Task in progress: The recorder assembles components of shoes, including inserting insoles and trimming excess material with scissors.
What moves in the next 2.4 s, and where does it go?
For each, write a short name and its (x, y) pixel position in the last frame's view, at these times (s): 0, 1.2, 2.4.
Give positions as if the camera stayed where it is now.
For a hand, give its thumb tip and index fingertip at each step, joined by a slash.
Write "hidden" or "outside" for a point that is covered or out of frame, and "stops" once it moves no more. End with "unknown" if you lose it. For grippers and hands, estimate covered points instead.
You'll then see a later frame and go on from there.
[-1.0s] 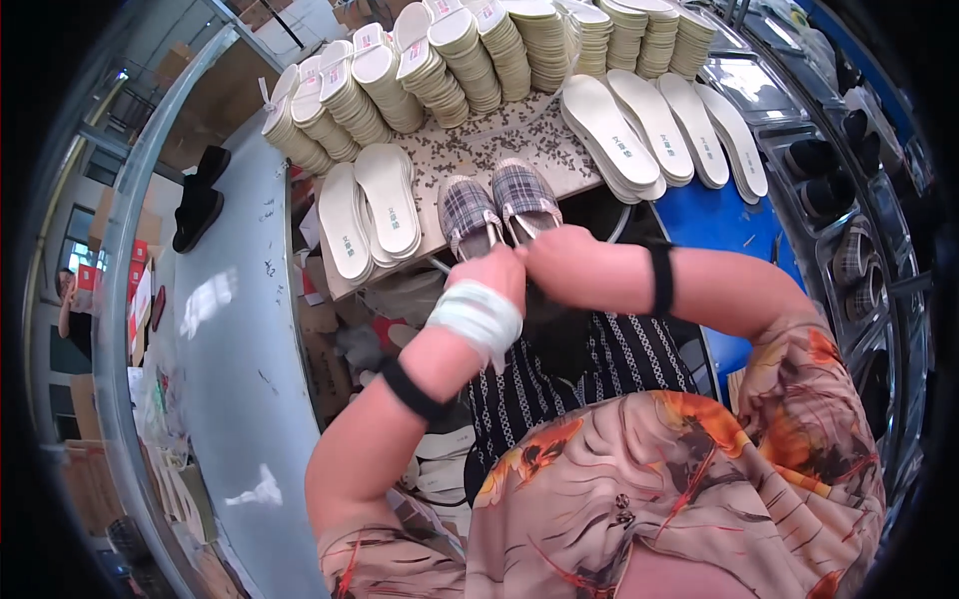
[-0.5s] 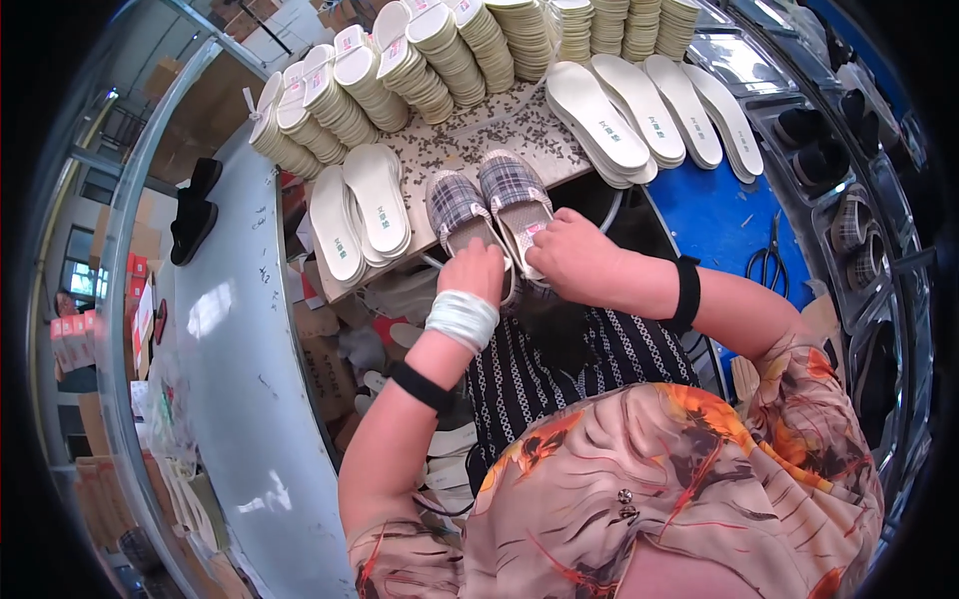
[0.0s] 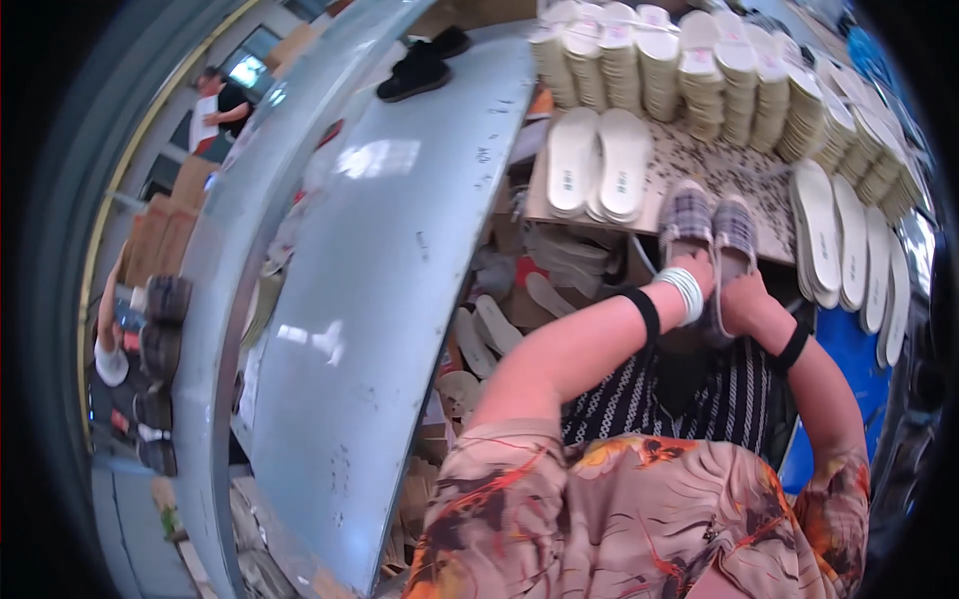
plaid slip-on shoe: (685, 240) (301, 447) hidden
plaid slip-on shoe: (731, 261) (329, 419) hidden
left hand: (697, 291)/(702, 274) (335, 438)/(322, 451) (703, 339)/(718, 319)
right hand: (727, 320)/(726, 306) (720, 290)/(717, 273) unknown

